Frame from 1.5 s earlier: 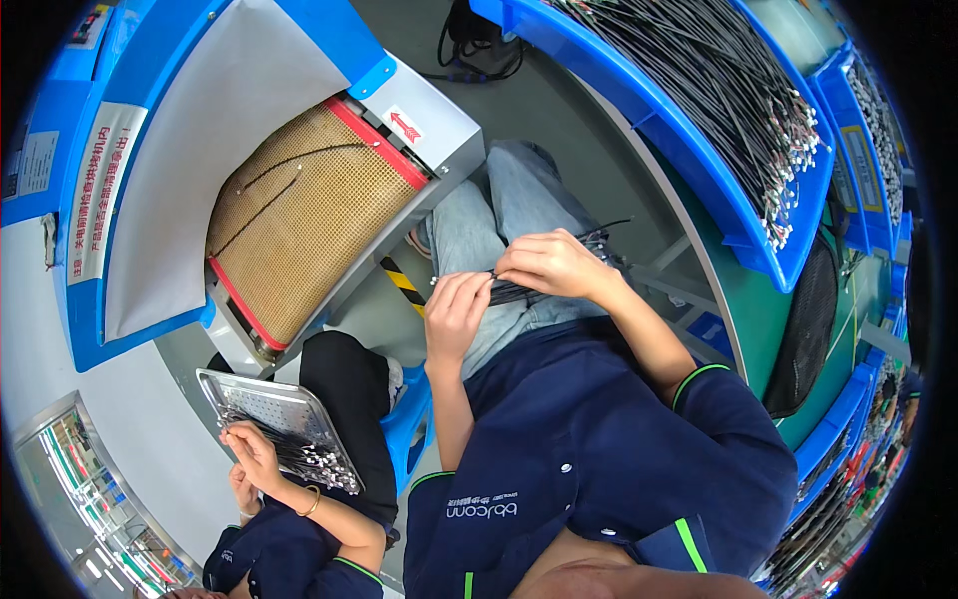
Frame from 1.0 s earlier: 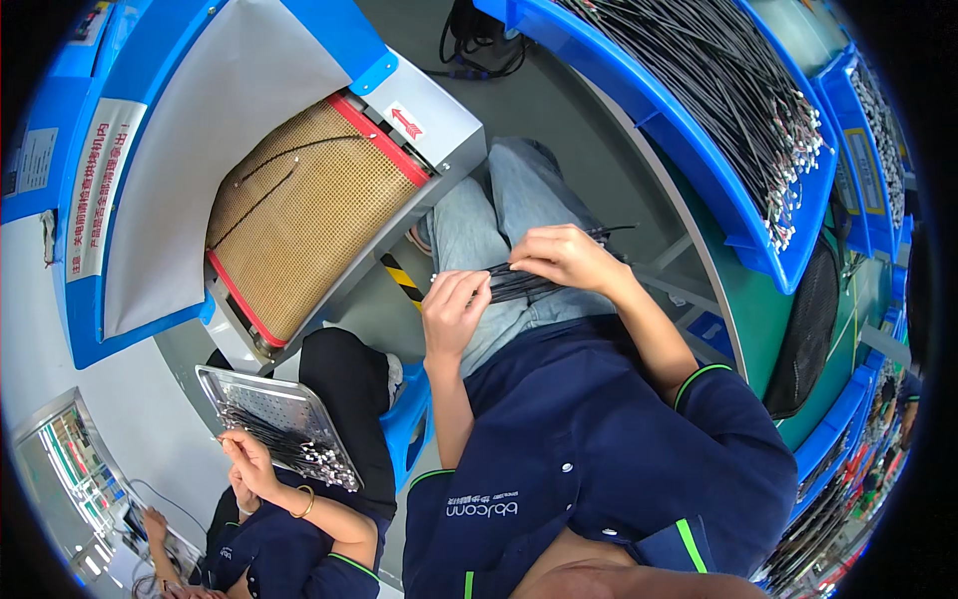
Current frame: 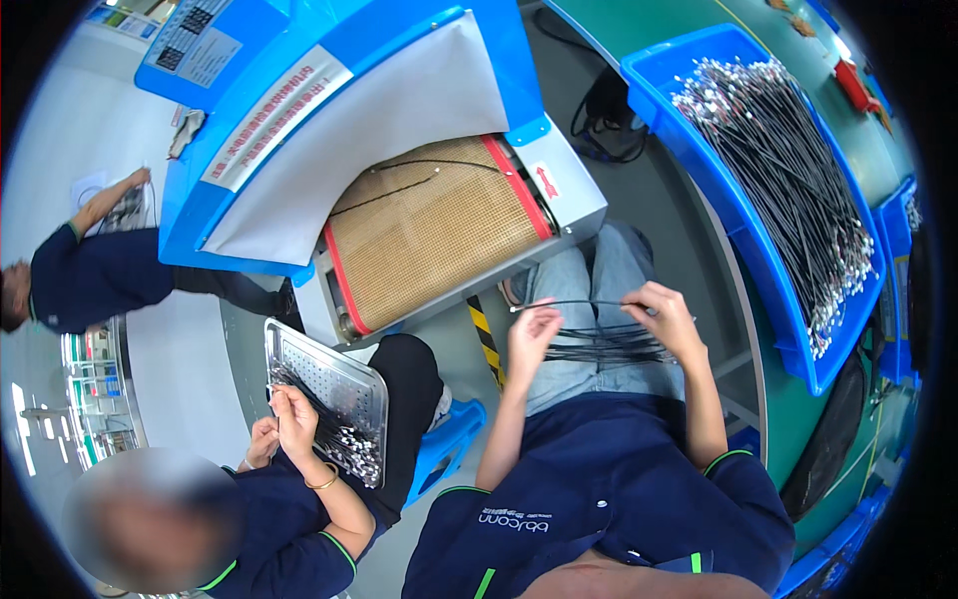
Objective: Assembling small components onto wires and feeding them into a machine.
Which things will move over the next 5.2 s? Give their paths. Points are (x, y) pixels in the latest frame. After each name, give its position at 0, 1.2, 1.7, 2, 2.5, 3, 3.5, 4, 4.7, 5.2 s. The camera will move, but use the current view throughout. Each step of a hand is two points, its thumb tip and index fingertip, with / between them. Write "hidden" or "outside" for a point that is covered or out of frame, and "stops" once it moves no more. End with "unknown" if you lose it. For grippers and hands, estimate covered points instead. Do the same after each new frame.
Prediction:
black wire with metal terminals: (581, 301) (568, 303) (569, 306) (567, 306) (561, 304) (537, 294) (437, 237) (474, 207) stops
left hand: (558, 319)/(550, 296) (549, 303)/(550, 296) (552, 305)/(552, 296) (552, 304)/(553, 297) (549, 304)/(549, 296) (548, 315)/(541, 297) (567, 361)/(570, 353) (564, 340)/(566, 333) (599, 324)/(599, 317) (604, 324)/(603, 320)
right hand: (627, 307)/(628, 301) (650, 296)/(651, 290) (649, 299)/(649, 294) (647, 301)/(649, 297) (651, 305)/(658, 287) (616, 304)/(622, 299) (495, 242)/(498, 238) (515, 261)/(520, 253) (622, 320)/(618, 313) (624, 321)/(623, 313)

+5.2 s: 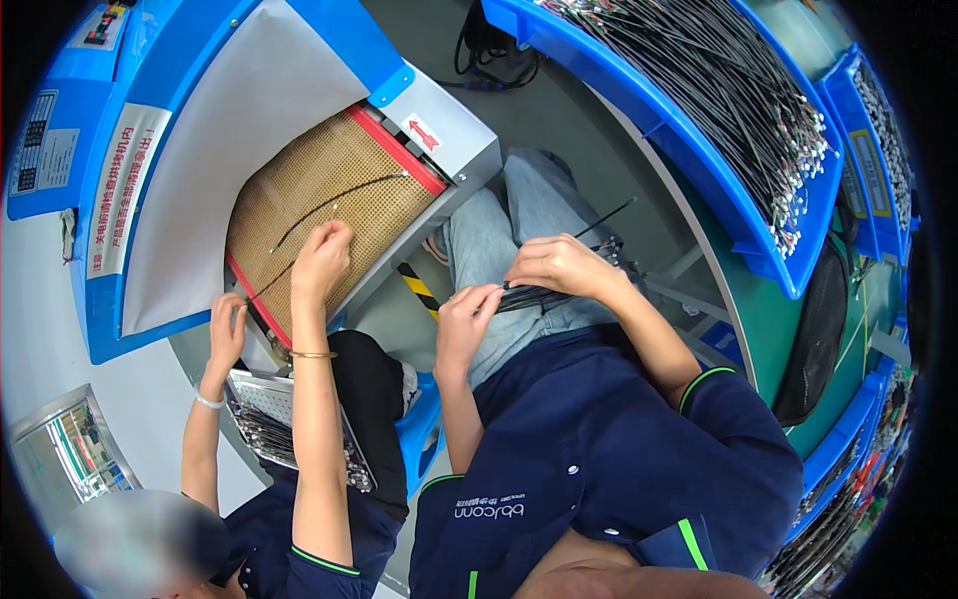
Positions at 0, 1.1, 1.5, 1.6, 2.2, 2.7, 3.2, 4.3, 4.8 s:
bundle of black wires: (539, 295) (533, 295) (538, 292) (540, 291) (541, 291) (541, 291) (541, 291) (541, 291) (543, 328)
black wire with metal terminals: (575, 237) (576, 251) (528, 277) (527, 277) (522, 257) (480, 260) (480, 264) (466, 263) (409, 225)
left hand: (496, 291)/(494, 285) (499, 293)/(498, 286) (502, 288)/(501, 284) (499, 286)/(496, 282) (496, 274)/(486, 257) (440, 278)/(441, 270) (438, 285)/(441, 279) (425, 291)/(425, 284) (535, 364)/(522, 334)
right hand: (518, 285)/(514, 275) (516, 290)/(513, 281) (528, 279)/(523, 272) (531, 276)/(524, 268) (535, 262)/(535, 251) (559, 245)/(559, 236) (560, 246)/(563, 239) (535, 270)/(538, 252) (461, 297)/(463, 282)

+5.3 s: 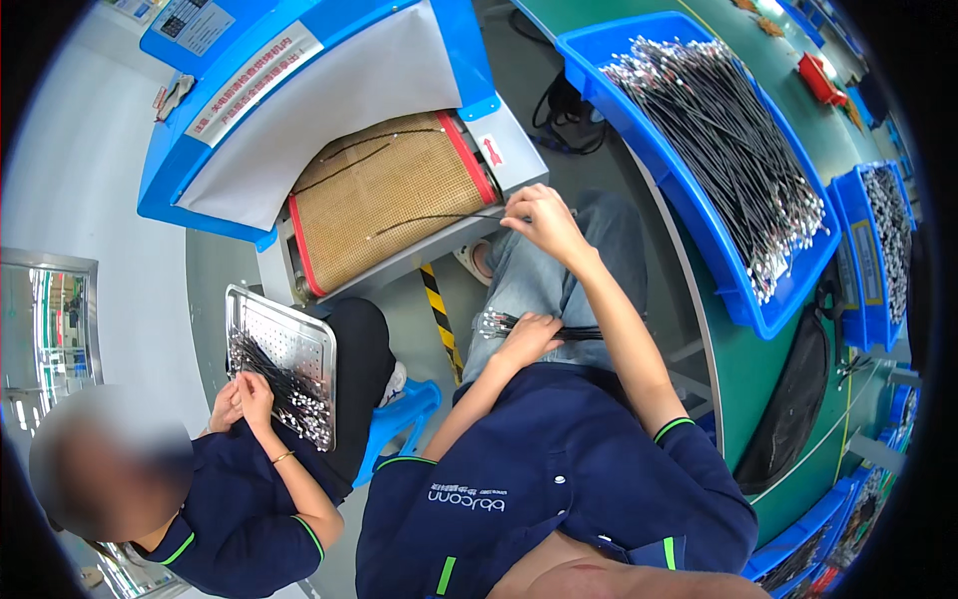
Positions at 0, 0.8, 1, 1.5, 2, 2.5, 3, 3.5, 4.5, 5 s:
bundle of black wires: (566, 331) (525, 307) (519, 287) (524, 275) (533, 273) (541, 272) (557, 272) (549, 235) (512, 219) (474, 226)
black wire with metal terminals: (442, 216) (389, 176) (397, 162) stops
left hand: (560, 342)/(558, 327) (506, 301)/(513, 294) (495, 281)/(499, 271) (501, 268)/(505, 256) unknown
right hand: (506, 223)/(511, 218) (396, 148)/(403, 143) (421, 111)/(425, 99) (492, 115)/(484, 129) (496, 122)/(489, 133) (514, 126)/(506, 137) (530, 131)/(522, 137) (563, 222)/(561, 214) (518, 193)/(514, 185) (482, 201)/(479, 193)

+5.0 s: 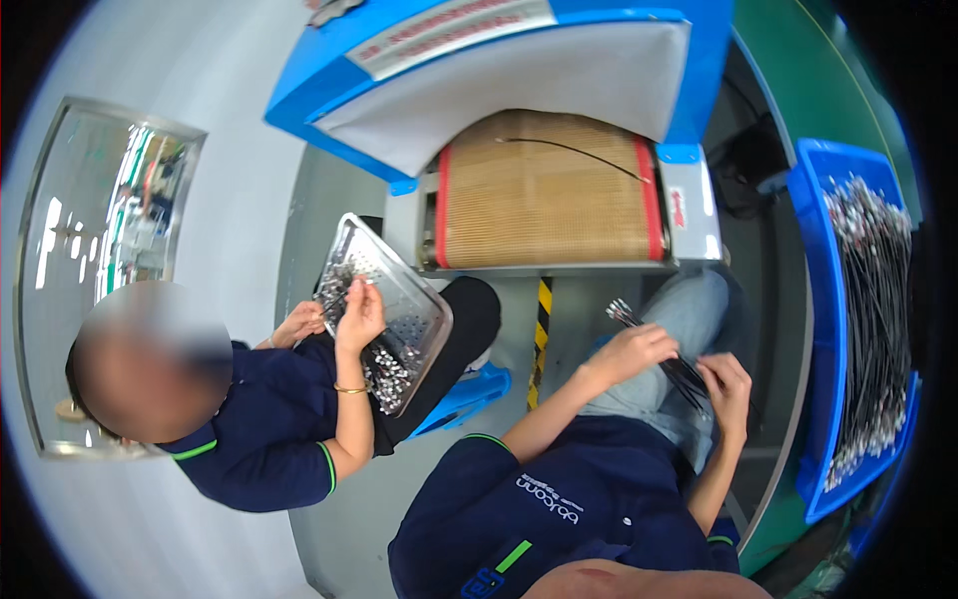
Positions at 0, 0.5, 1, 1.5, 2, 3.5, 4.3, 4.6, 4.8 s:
black wire with metal terminals: hidden hidden (748, 371) (751, 369) (756, 369) (736, 365) (741, 389) (743, 401) (746, 401)
left hand: (670, 356)/(669, 346) (718, 365)/(722, 355) (727, 368)/(733, 364) (716, 356)/(721, 352) (709, 356)/(715, 351) (672, 342)/(676, 340) (650, 356)/(654, 353) (651, 366)/(653, 363) (666, 373)/(667, 369)
right hand: (700, 365)/(703, 357) (735, 368)/(737, 361) (752, 375)/(753, 371) (768, 385)/(769, 379) (772, 382)/(774, 376) (780, 394)/(781, 392) (792, 413)/(801, 403) stops

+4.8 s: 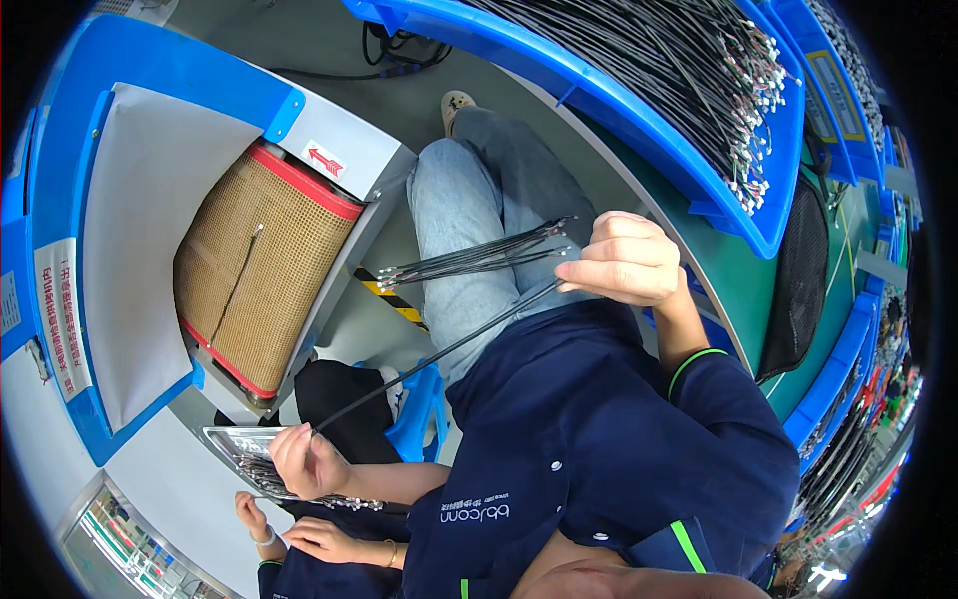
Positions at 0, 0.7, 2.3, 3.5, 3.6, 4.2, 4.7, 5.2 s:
bundle of black wires: (476, 259) (476, 259) (476, 259) (476, 259) (476, 259) (476, 259) (460, 253) (455, 263)
black wire with metal terminals: (434, 356) (432, 365) (411, 355) (312, 323) (262, 303) (203, 285) (200, 246) (200, 246)
right hand: (561, 282)/(560, 263) (558, 303)/(543, 291) (556, 290)/(546, 273) (402, 309)/(399, 301) (313, 297)/(310, 288) (214, 276)/(207, 268) (386, 311)/(385, 293) (408, 298)/(420, 285)

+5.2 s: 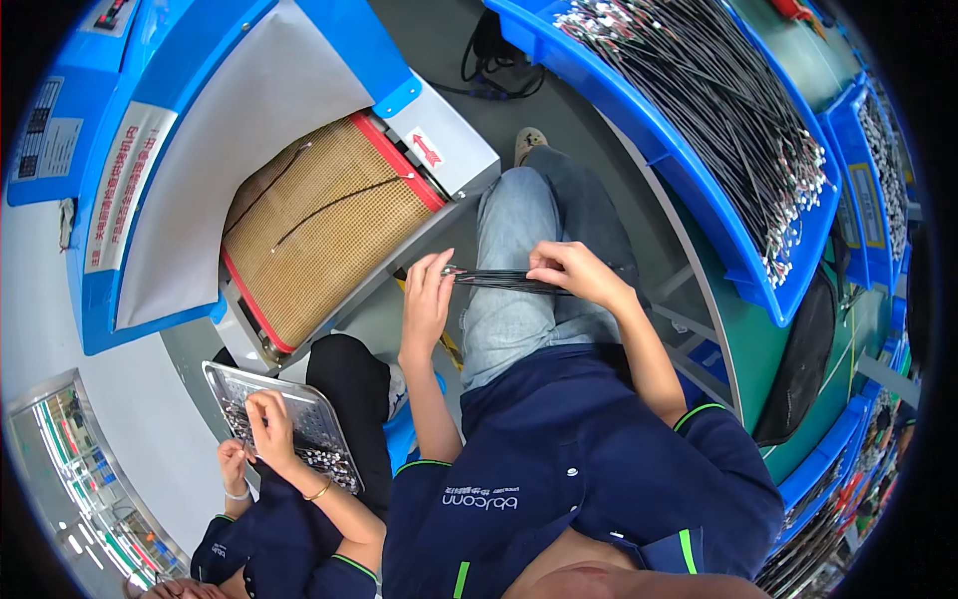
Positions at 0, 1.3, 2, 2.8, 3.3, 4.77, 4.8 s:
bundle of black wires: (516, 280) (534, 291) (533, 272) (522, 273) stops
black wire with metal terminals: hidden hidden (530, 238) (464, 195) (479, 207) (304, 221) (301, 221)
left hand: (451, 274)/(448, 250) (562, 330)/(561, 318) (511, 251)/(512, 237) (356, 266)/(348, 261) (352, 273)/(346, 270) (248, 269)/(246, 267) (248, 270)/(245, 267)
right hand: (531, 275)/(541, 269) (586, 334)/(581, 325) (550, 241)/(548, 228) (593, 176)/(585, 161) (615, 167)/(613, 154) (382, 185)/(384, 171) (381, 186)/(382, 172)

